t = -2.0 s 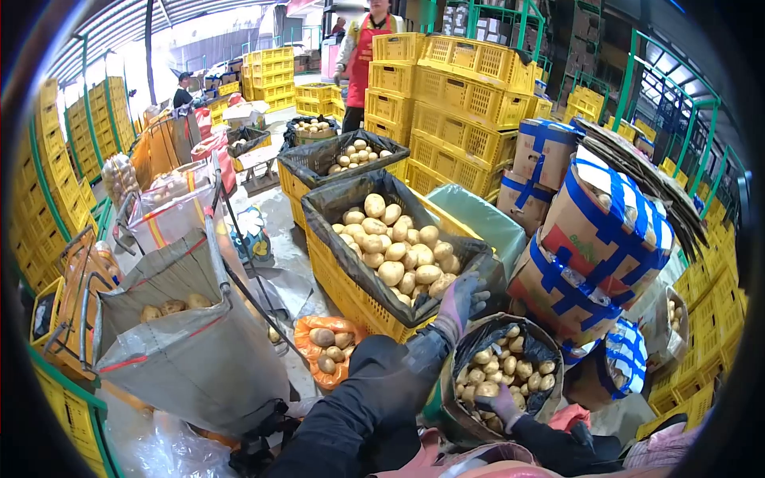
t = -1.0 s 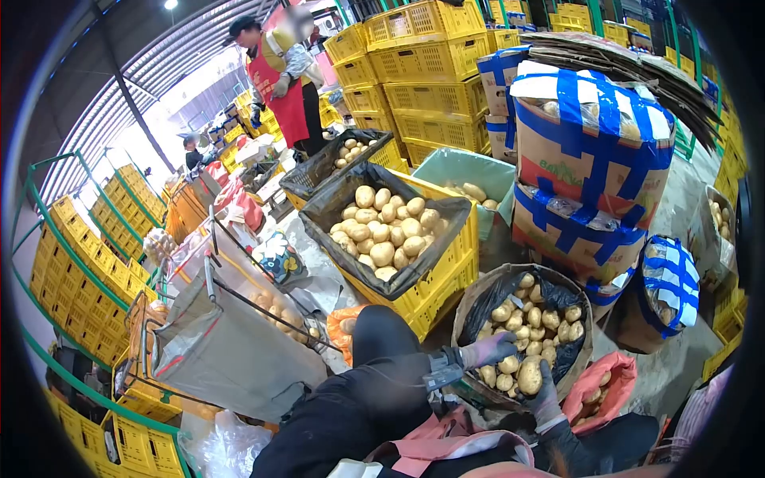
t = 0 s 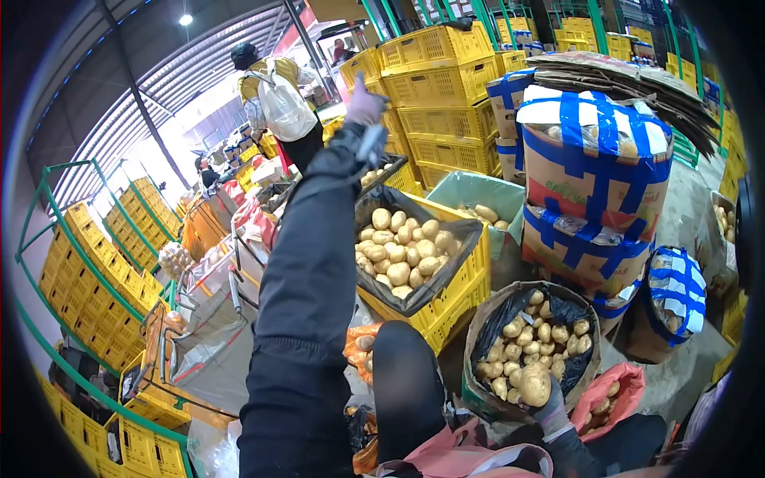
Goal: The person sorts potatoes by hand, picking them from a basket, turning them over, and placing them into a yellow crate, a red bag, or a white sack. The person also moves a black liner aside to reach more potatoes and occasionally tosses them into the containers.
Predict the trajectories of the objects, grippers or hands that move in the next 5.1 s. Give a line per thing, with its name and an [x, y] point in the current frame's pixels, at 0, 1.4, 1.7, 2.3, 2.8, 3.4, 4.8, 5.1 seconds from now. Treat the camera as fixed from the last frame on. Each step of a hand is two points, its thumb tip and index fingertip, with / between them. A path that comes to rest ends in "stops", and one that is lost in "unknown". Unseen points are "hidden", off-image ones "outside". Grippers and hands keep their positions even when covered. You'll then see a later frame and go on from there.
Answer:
large oval potato: [534, 385] [553, 385] [537, 389] [527, 384] [543, 358] [542, 361] hidden hidden
left hand: [388, 99]/[366, 76] [553, 350]/[564, 325] [541, 385]/[540, 359] [532, 376]/[528, 360] [532, 371]/[540, 338] [535, 369]/[541, 339] [609, 377]/[604, 372] [570, 394]/[572, 385]
right hand: [530, 392]/[536, 369] [562, 379]/[552, 367] [554, 376]/[541, 371] [544, 382]/[527, 379] [546, 379]/[563, 348] [564, 364]/[564, 347] [653, 395]/[655, 388] [634, 392]/[640, 392]

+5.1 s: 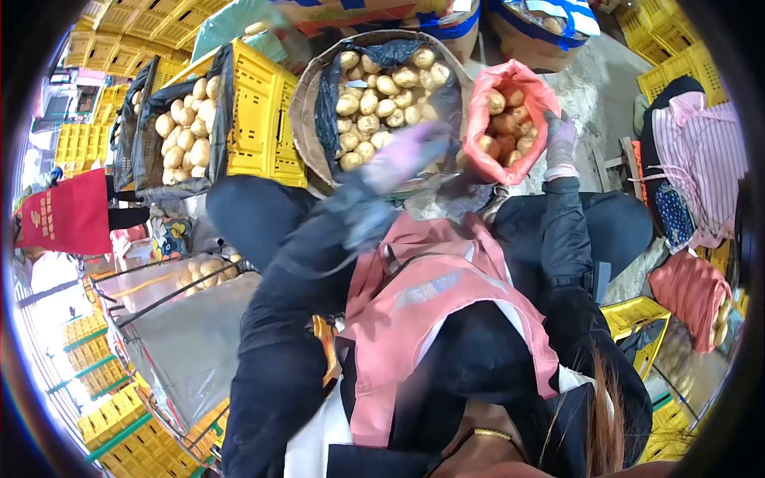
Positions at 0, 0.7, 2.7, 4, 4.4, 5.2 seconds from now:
pale rounded potato: hidden hidden [400, 162] [367, 151] [313, 145] [360, 188]
left hand: [442, 141]/[441, 128] [209, 133]/[218, 116] [176, 87]/[188, 79] [381, 169]/[368, 132] [287, 136]/[313, 122] [346, 144]/[361, 129]
right hand: [546, 107]/[554, 105] [344, 118]/[342, 97] [393, 169]/[393, 146] [372, 144]/[379, 129] [398, 87]/[393, 78] [367, 134]/[361, 99]

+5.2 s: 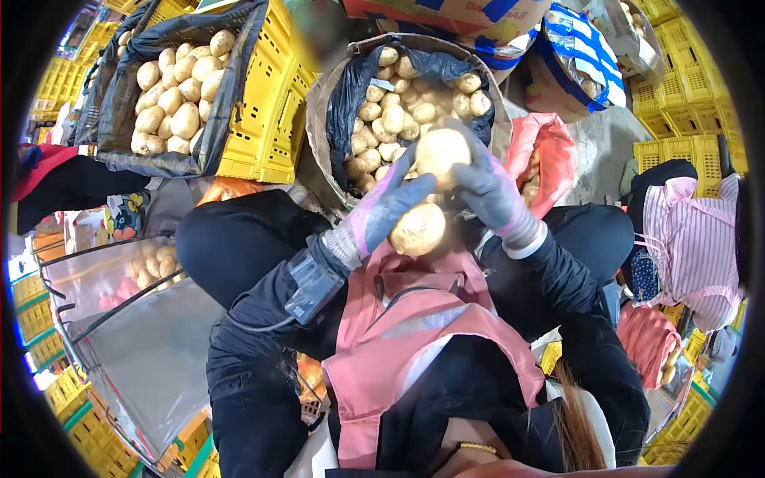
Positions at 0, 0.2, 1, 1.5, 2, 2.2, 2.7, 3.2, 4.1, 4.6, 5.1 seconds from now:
pale rounded potato: [418, 228] [428, 233] [250, 117] hidden hidden hidden hidden hidden hidden hidden hidden
pale smooth potato: [442, 157] [438, 176] [227, 80] hidden hidden hidden hidden hidden hidden hidden hidden
speckled potato: hidden hidden hidden [406, 163] [432, 152] [449, 167] [543, 146] hidden hidden hidden hidden
pale oblong potato: hidden hidden hidden hidden hidden hidden hidden [380, 118] [376, 183] [407, 211] [415, 209]
left hand: [423, 178]/[424, 155] [444, 190]/[439, 151] [207, 90]/[247, 78] [372, 137]/[378, 117] [414, 131]/[423, 118] [429, 151]/[434, 130] [280, 101]/[295, 79] [293, 101]/[293, 90] [362, 139]/[381, 128] [412, 160]/[433, 173] [421, 150]/[442, 165]
right hand: [456, 176]/[445, 125] [481, 179]/[465, 134] [458, 146]/[443, 138] [427, 182]/[410, 152] [457, 164]/[451, 135] [443, 190]/[452, 141] [527, 148]/[547, 140] [373, 122]/[384, 105] [407, 172]/[404, 152] [426, 181]/[427, 139] [432, 172]/[435, 134]

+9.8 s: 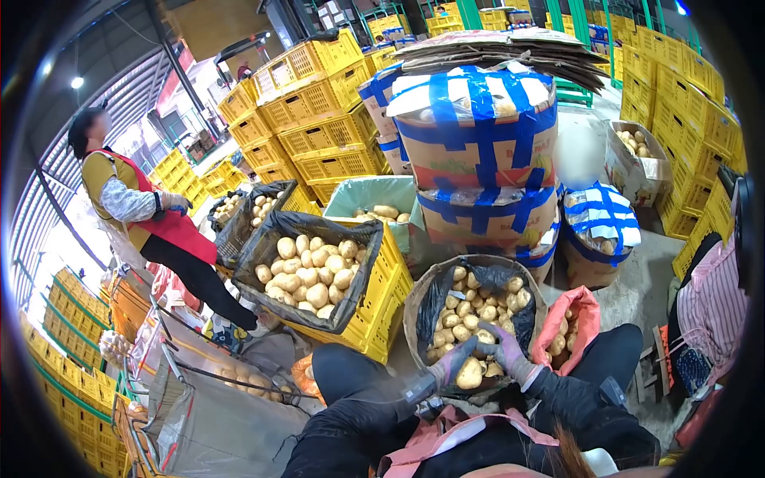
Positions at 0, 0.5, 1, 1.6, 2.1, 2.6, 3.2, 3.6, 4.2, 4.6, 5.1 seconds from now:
pale oblong potato: [470, 373] [316, 151] [448, 367] [462, 378] [462, 386] [459, 380] [470, 392] [449, 364] [325, 281] hidden hidden
small yellow potato: [485, 338] [304, 123] [461, 340] [481, 354] [478, 360] [493, 367] [491, 415] [484, 364] [359, 291] [321, 277] hidden
left hand: [474, 338]/[486, 345] [305, 121]/[309, 122] [457, 331]/[473, 339] [468, 347]/[479, 347] [473, 354]/[483, 359] [477, 365]/[485, 352] [465, 360]/[472, 354] [436, 354]/[464, 353] [315, 283]/[318, 278] [297, 284]/[303, 283] [349, 288]/[349, 281]
right hand: [476, 347]/[480, 326] [521, 240]/[516, 231] [491, 340]/[482, 338] [479, 358]/[482, 344] [485, 352]/[484, 346] [491, 370]/[483, 356] [474, 400]/[467, 380] [485, 353]/[484, 344] [370, 286]/[364, 283] [327, 295]/[325, 283] [440, 324]/[451, 310]

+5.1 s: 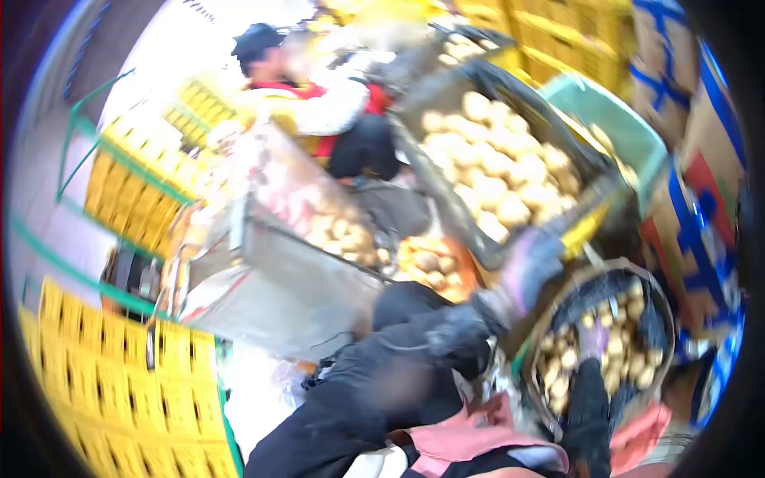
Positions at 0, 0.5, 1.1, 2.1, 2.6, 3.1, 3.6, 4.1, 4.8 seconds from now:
small round potato: hidden hidden [526, 411] [534, 388] [540, 417] [557, 437] [558, 434] [553, 443] [300, 325]
pale oval potato: hidden hidden [560, 432] [552, 354] [569, 385] [589, 410] [590, 411] [586, 421] [271, 269]
yellow oval potato: hidden hidden hidden hidden [593, 405] [605, 425] [603, 433] [603, 435] [335, 263]
left hand: [550, 245]/[554, 230] [575, 359]/[584, 332] [543, 404]/[552, 402] [549, 356]/[556, 359] [561, 370]/[580, 386] [587, 395]/[602, 405] [588, 401]/[600, 410] [582, 414]/[590, 428] [255, 279]/[308, 253]
right hand: [577, 323]/[595, 317] [594, 357]/[569, 352] [578, 424]/[570, 415] [571, 349]/[586, 336] [585, 430]/[612, 392] [591, 432]/[619, 407] [602, 435]/[609, 418] [595, 445]/[617, 425] [612, 420]/[615, 397]

